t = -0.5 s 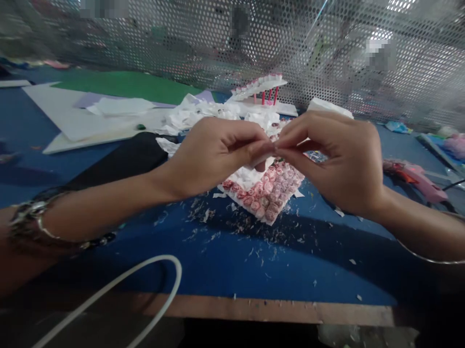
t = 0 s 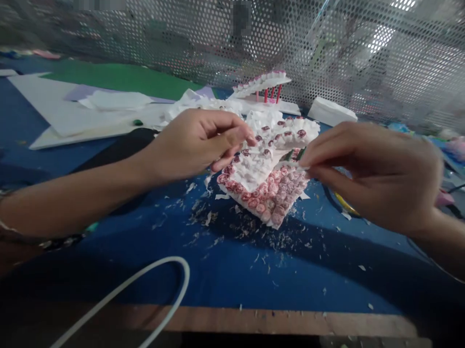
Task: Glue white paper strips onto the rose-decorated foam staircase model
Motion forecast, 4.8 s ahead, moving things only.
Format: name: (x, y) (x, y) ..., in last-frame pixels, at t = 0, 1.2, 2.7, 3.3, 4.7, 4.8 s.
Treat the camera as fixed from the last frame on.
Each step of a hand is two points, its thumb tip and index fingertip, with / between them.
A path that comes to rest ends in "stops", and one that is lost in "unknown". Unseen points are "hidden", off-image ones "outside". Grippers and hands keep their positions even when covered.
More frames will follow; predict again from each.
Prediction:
small white paper strip: (300, 165) (264, 179) (260, 167) (283, 142) (279, 175) (278, 174)
left hand: (251, 130)/(249, 147) (251, 198)/(258, 177) unknown
right hand: (315, 175)/(315, 175) (269, 182)/(274, 185) (272, 181)/(263, 163) (297, 149)/(298, 147) (290, 174)/(283, 185) (288, 179)/(282, 190)

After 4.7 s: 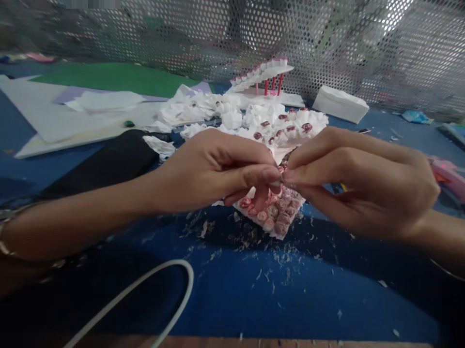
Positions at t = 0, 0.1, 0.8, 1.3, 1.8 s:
small white paper strip: (281, 180) (279, 179) (271, 180) (272, 178) hidden
left hand: (281, 174)/(267, 203) (275, 164)/(263, 192) (244, 139)/(237, 152) (244, 139)/(236, 153) (241, 118)/(239, 138)
right hand: (295, 179)/(287, 193) (293, 185)/(286, 200) (278, 181)/(276, 187) (278, 179)/(277, 182) (293, 158)/(283, 155)

